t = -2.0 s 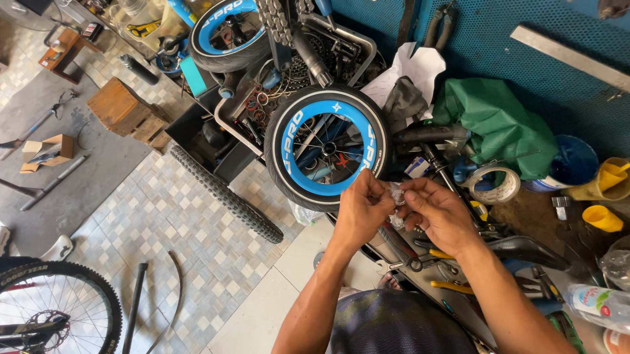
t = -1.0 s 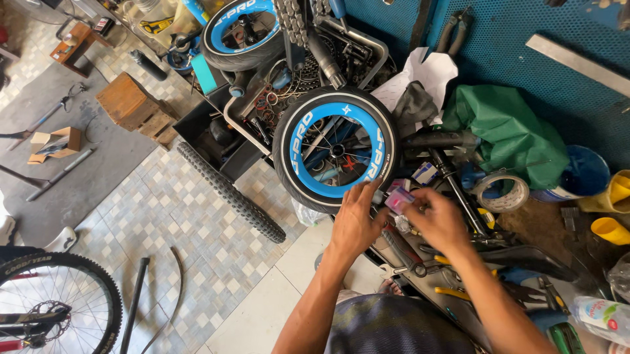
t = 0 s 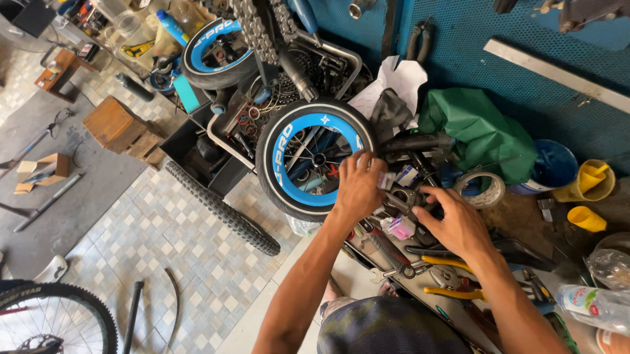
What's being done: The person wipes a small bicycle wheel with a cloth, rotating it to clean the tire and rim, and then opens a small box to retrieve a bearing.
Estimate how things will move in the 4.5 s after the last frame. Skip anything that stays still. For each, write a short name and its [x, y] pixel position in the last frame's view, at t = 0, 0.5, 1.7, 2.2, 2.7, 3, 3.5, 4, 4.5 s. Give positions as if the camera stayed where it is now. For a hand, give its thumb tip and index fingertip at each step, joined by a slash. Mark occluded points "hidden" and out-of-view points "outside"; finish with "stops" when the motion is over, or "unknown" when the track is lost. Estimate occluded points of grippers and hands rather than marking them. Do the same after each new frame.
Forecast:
pink and blue NSK bearing box: [385, 181] [399, 184] [415, 189] [412, 200] [405, 205] [410, 204] [412, 206] [424, 206] [417, 199]
left hand: [380, 190]/[385, 168] [400, 207]/[394, 162] [399, 218]/[374, 174] [397, 220]/[390, 169] [382, 203]/[388, 170] [382, 203]/[394, 171] [386, 206]/[390, 182] [398, 216]/[396, 197] [398, 201]/[398, 186]
right hand: [416, 212]/[424, 187] [414, 206]/[423, 161] [427, 214]/[433, 166] [440, 224]/[438, 175] [424, 234]/[441, 209] [427, 231]/[444, 185] [438, 222]/[439, 184] [466, 206]/[438, 193] [443, 205]/[439, 156]

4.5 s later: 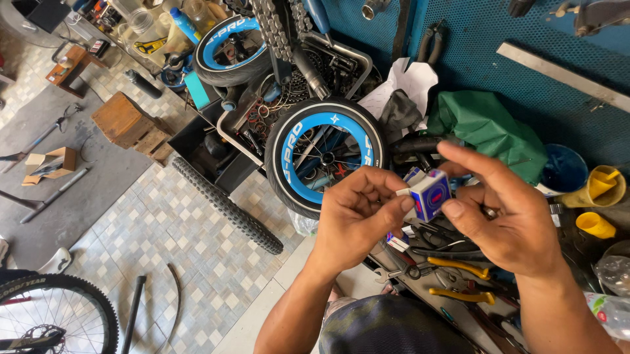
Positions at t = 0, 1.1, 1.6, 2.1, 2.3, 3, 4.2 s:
pink and blue NSK bearing box: [429, 195] [434, 189] [439, 191] [459, 197] [447, 210] [439, 217] [438, 217]
left hand: [407, 200]/[407, 185] [442, 226]/[433, 180] [420, 215]/[435, 181] [452, 241]/[441, 197] [449, 236]/[435, 184] [441, 237]/[423, 206] [441, 239]/[421, 207]
right hand: [451, 204]/[448, 155] [447, 198]/[441, 176] [464, 206]/[446, 168] [485, 198]/[473, 168] [472, 201]/[454, 183] [466, 201]/[433, 196] [462, 199]/[432, 199]

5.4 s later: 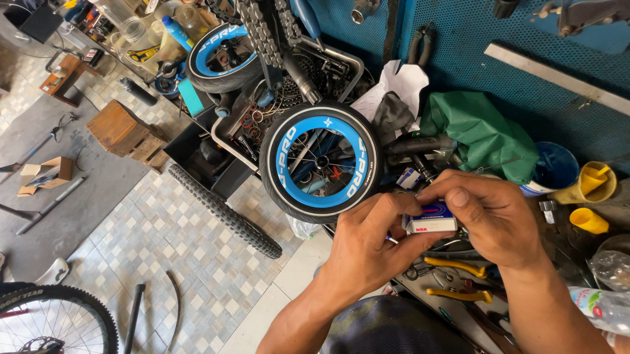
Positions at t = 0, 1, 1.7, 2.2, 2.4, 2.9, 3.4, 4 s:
pink and blue NSK bearing box: [432, 218] [435, 216] [434, 217] [384, 166] [393, 183] [398, 168] stops
small steel ball bearing: hidden hidden hidden hidden hidden [466, 228] [419, 222] [429, 236]
left hand: [435, 239]/[414, 212] [433, 238]/[414, 214] [434, 236]/[414, 212] [389, 178]/[376, 166] [394, 186]/[383, 180] [402, 186]/[397, 177] [402, 216]/[413, 221] [407, 231]/[422, 228]
right hand: [455, 197]/[425, 202] [455, 199]/[426, 201] [454, 199]/[425, 201] [463, 215]/[463, 211] [460, 250]/[468, 251] [461, 236]/[455, 206] [421, 239]/[420, 204] [429, 250]/[454, 203]

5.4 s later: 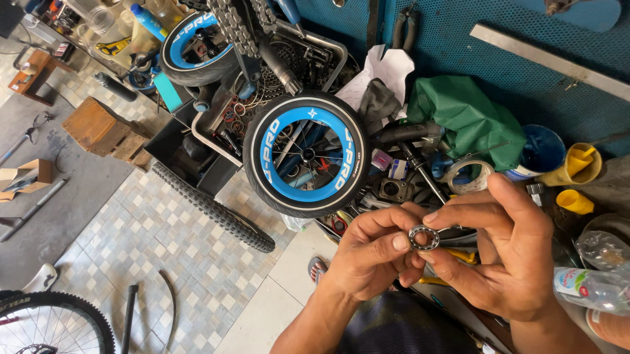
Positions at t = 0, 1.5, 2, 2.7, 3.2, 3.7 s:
small steel ball bearing: [423, 238] [367, 199] [367, 206] [402, 203] [399, 202] [339, 197]
left hand: [401, 236]/[413, 234] [355, 182]/[374, 185] [357, 185]/[377, 190] [393, 218]/[404, 206] [387, 218]/[398, 207] [338, 204]/[340, 198]
right hand: [430, 255]/[500, 179] [451, 224]/[513, 148] [458, 219]/[511, 153] [405, 216]/[406, 190] [399, 208]/[405, 201] [376, 214]/[381, 211]

